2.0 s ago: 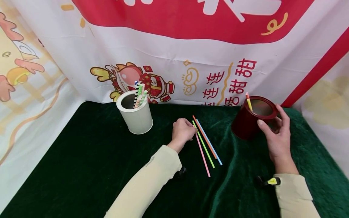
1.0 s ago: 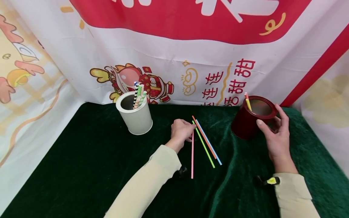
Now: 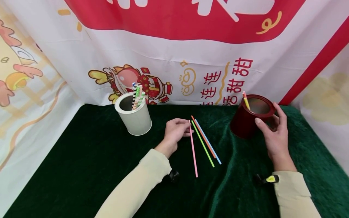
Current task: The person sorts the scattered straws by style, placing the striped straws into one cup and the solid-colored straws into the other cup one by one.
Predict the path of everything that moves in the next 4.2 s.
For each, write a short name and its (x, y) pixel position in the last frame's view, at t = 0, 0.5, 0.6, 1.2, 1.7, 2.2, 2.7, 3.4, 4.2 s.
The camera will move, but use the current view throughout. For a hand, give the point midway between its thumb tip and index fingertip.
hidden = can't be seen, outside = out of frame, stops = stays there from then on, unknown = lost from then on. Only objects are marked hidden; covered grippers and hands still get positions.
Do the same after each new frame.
pink straw: (193, 148) (196, 144) (198, 143) (208, 124) (210, 112) (219, 99) (232, 96) (242, 96) (246, 103)
left hand: (187, 122) (191, 117) (191, 116) (193, 102) (199, 91) (204, 84) (217, 84) (231, 86) (238, 94)

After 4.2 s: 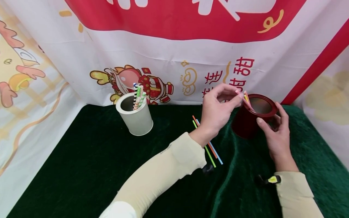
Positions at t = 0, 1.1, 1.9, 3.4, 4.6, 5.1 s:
left hand: (239, 94) (246, 100) (247, 100) (198, 118) (194, 125) (195, 126)

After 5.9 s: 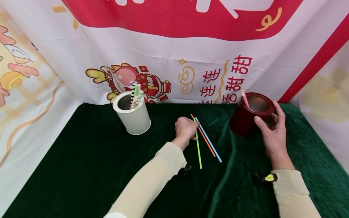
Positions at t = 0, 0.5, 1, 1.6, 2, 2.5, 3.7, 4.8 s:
green straw: (198, 144) (197, 143) (198, 137) (208, 126) (211, 116) (214, 102) (234, 90) (242, 100)
left hand: (194, 124) (193, 122) (191, 115) (196, 102) (198, 91) (200, 84) (223, 82) (232, 93)

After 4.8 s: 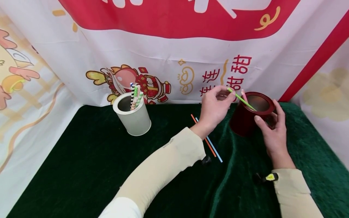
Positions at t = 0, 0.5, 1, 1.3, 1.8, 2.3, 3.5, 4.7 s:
left hand: (232, 93) (238, 96) (239, 96) (242, 98) (244, 101) (243, 101) (204, 114) (193, 124)

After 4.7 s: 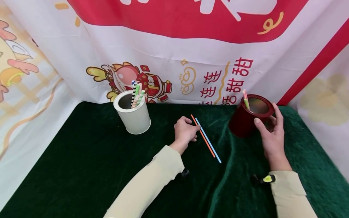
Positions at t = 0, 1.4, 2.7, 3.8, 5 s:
orange straw: (203, 136) (201, 137) (200, 128) (213, 115) (234, 92)
left hand: (193, 124) (195, 125) (193, 111) (204, 99) (221, 84)

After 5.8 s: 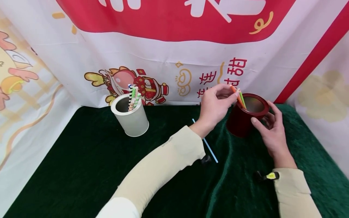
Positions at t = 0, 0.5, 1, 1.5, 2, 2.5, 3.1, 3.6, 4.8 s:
left hand: (234, 92) (235, 98) (237, 101) (239, 102) (239, 102) (239, 103) (220, 106) (199, 117) (196, 122)

